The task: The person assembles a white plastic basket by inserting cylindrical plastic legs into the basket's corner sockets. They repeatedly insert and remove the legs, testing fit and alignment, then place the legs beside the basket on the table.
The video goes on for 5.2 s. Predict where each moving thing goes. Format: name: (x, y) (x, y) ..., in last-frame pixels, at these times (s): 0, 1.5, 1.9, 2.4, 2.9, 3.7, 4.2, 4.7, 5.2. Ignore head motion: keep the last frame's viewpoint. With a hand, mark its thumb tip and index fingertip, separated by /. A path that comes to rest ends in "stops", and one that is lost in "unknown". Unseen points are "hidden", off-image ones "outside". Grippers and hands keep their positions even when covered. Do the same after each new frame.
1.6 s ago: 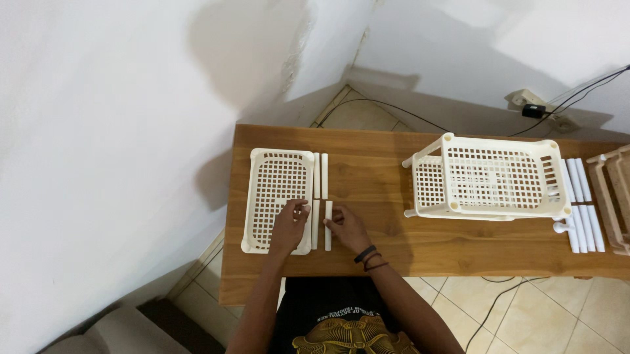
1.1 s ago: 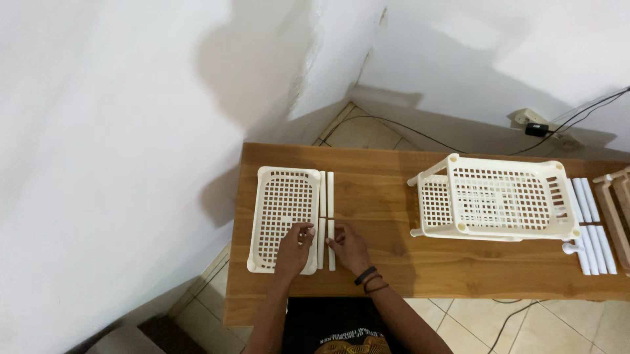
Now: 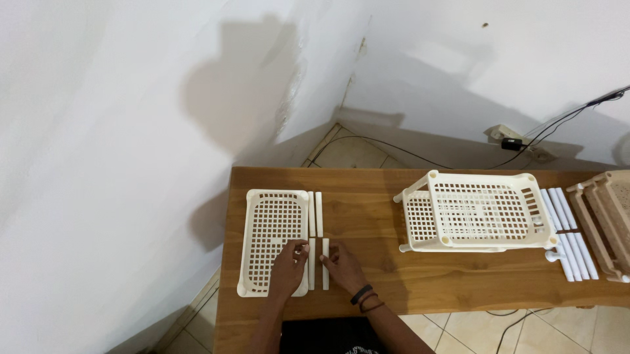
white cylindrical plastic leg: (326, 264) (321, 266) (322, 285) stops
left hand: (308, 247)/(306, 244) (309, 249)/(307, 245) (310, 248)/(305, 240) (318, 245)/(301, 220) (358, 253)/(342, 220) (469, 264)/(452, 233) (546, 262)/(527, 234) (560, 260)/(544, 230) (559, 264)/(561, 241)
right hand: (321, 257)/(331, 247) (321, 260)/(330, 249) (320, 258)/(333, 237) (329, 252)/(349, 215) (375, 254)/(398, 218) (486, 261)/(512, 230) (551, 262)/(569, 237) (566, 271)/(580, 236) (547, 269)/(551, 244)

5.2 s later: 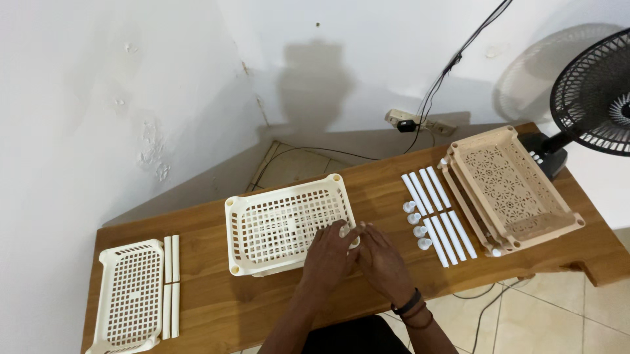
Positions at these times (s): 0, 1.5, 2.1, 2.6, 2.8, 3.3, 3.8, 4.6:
left hand: (359, 249)/(361, 225) (351, 256)/(342, 222) (284, 267)/(268, 244) (323, 267)/(312, 245) (337, 265)/(326, 243) (355, 253)/(344, 232) (357, 245)/(346, 223) (308, 247)/(295, 225)
right hand: (358, 254)/(359, 229) (352, 258)/(349, 245) (333, 260)/(343, 229) (342, 257)/(351, 226) (346, 258)/(356, 228) (356, 256)/(363, 224) (361, 251)/(367, 220) (309, 252)/(317, 220)

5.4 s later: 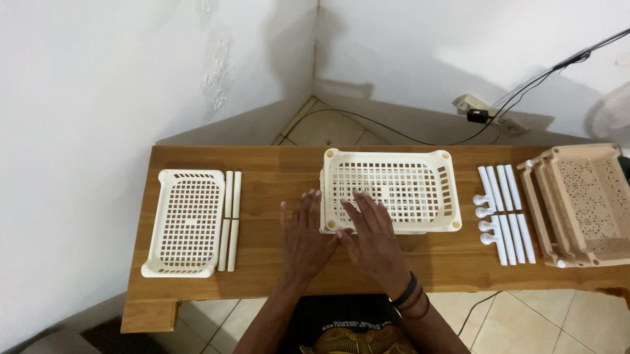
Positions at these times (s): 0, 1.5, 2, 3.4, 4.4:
left hand: (347, 231)/(316, 193) (333, 241)/(335, 229) (331, 242)/(330, 232) (434, 246)/(425, 220) (461, 244)/(459, 228)
right hand: (338, 231)/(346, 201) (326, 240)/(327, 218) (330, 237)/(330, 216) (457, 243)/(489, 212) (436, 247)/(441, 228)

